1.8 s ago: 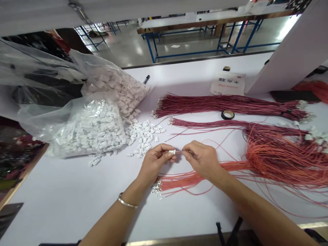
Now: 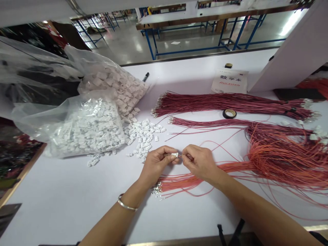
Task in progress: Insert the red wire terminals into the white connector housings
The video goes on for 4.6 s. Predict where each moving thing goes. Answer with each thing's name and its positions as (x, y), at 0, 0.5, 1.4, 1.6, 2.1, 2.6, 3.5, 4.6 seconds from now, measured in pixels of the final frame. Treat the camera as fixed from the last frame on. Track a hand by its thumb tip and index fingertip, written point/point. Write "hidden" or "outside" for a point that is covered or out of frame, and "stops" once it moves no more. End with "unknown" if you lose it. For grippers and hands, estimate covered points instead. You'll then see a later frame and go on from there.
white connector housing: (175, 155) (176, 156) (176, 156) (176, 156) (174, 153) (174, 147) hidden hidden
dark red wire: (181, 154) (181, 155) (181, 155) (181, 156) (181, 152) (187, 142) hidden hidden
orange-red wire: (218, 143) (217, 144) (217, 143) (217, 143) (218, 143) (186, 143) hidden hidden
left hand: (178, 156)/(177, 154) (178, 156)/(178, 154) (179, 156)/(178, 155) (179, 157)/(179, 155) (177, 154)/(176, 152) (170, 153)/(169, 146) (165, 148)/(164, 145) (155, 141)/(158, 138)
right hand: (186, 155)/(186, 160) (184, 156)/(185, 160) (184, 155)/(184, 160) (183, 155)/(184, 160) (185, 151)/(184, 156) (197, 138)/(196, 138) unknown

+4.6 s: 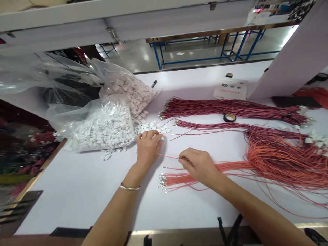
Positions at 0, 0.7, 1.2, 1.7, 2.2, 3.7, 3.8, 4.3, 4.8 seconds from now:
white connector housing: hidden (180, 152) (175, 148) (179, 154) (182, 156) (184, 159) stops
orange-red wire: (173, 158) (186, 154) (172, 156) (218, 148) (219, 148) (223, 150) stops
left hand: (161, 140)/(164, 137) (183, 155)/(180, 149) (180, 153)/(175, 147) (184, 156)/(179, 153) (187, 159)/(182, 155) (188, 162)/(183, 159) stops
right hand: (183, 158)/(181, 162) (188, 155)/(185, 156) (182, 156)/(176, 158) (191, 157)/(190, 160) (192, 161)/(195, 167) (196, 160)/(198, 165) (196, 160)/(198, 165) (194, 160)/(196, 164) (192, 160)/(194, 165)

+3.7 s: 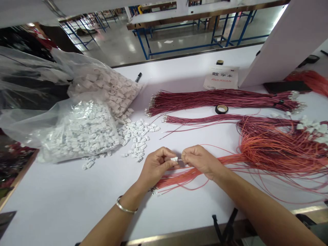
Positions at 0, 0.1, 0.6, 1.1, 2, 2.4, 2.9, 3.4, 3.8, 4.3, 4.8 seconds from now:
white connector housing: (174, 159) (175, 160) (173, 158) (174, 159) (171, 157) (171, 157) (171, 156) (169, 155) (165, 151) (164, 150) (166, 152)
orange-red wire: (215, 147) (215, 147) (214, 148) (215, 149) (217, 150) (216, 150) (218, 150) (216, 153) (185, 150) (184, 149) (183, 151)
dark red wire: hidden hidden hidden hidden hidden hidden hidden hidden (172, 132) (173, 130) (176, 144)
left hand: (179, 163)/(173, 160) (179, 163)/(174, 160) (177, 161)/(171, 159) (179, 162)/(173, 160) (177, 158)/(171, 157) (177, 158)/(171, 158) (177, 158)/(171, 157) (175, 157)/(169, 156) (170, 151)/(165, 151) (170, 151)/(165, 150) (171, 153)/(166, 151)
right hand: (186, 160)/(189, 165) (186, 160)/(189, 165) (184, 160)/(187, 165) (182, 161)/(184, 166) (180, 157)/(179, 161) (178, 156)/(178, 163) (178, 156)/(177, 162) (176, 155)/(176, 159) (182, 131)/(181, 132) (179, 130)/(179, 130) (177, 146)/(177, 148)

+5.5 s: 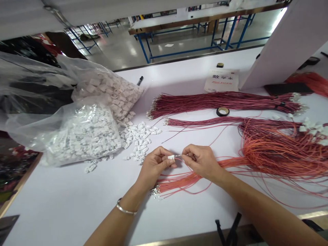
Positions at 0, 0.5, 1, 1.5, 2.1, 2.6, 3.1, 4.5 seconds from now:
right hand: (183, 156)/(185, 159) (182, 158)/(184, 161) (182, 159)/(184, 162) (181, 160)/(182, 164) (182, 159)/(182, 162) (182, 160)/(183, 164) (183, 159)/(183, 164) (321, 149)/outside

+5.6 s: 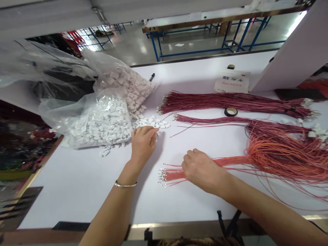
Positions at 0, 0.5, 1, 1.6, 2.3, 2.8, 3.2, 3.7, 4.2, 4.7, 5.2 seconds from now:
orange-red wire: (175, 165) (176, 159) (173, 156) (182, 147) (226, 142) (227, 142) (228, 139) stops
left hand: (154, 133)/(158, 131) (157, 134)/(160, 134) (153, 133)/(158, 131) (160, 135)/(162, 135) (181, 144)/(178, 143) (180, 144)/(181, 144) (182, 146)/(181, 147) stops
right hand: (193, 169)/(191, 171) (190, 160)/(189, 164) (183, 157)/(181, 161) (189, 148)/(187, 152) (190, 149)/(190, 153) (191, 147)/(191, 151) (191, 147)/(191, 152) (192, 147)/(192, 153) stops

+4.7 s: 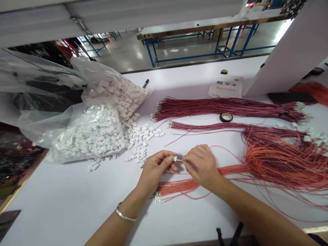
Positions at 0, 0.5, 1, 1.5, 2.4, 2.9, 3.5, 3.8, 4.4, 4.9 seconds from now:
orange-red wire: (222, 148) (222, 146) (221, 148) (221, 149) (221, 148) (219, 148) (220, 148) (190, 157) (187, 157) (184, 158)
dark red wire: hidden hidden hidden hidden hidden hidden hidden (181, 138) (177, 133) (179, 149)
right hand: (186, 158)/(186, 164) (187, 160)/(186, 167) (187, 160)/(187, 168) (186, 161)/(187, 168) (185, 159)/(184, 164) (184, 162)/(184, 168) (183, 160)/(182, 164) (195, 139)/(193, 141) (182, 132)/(182, 134) (182, 150)/(178, 154)

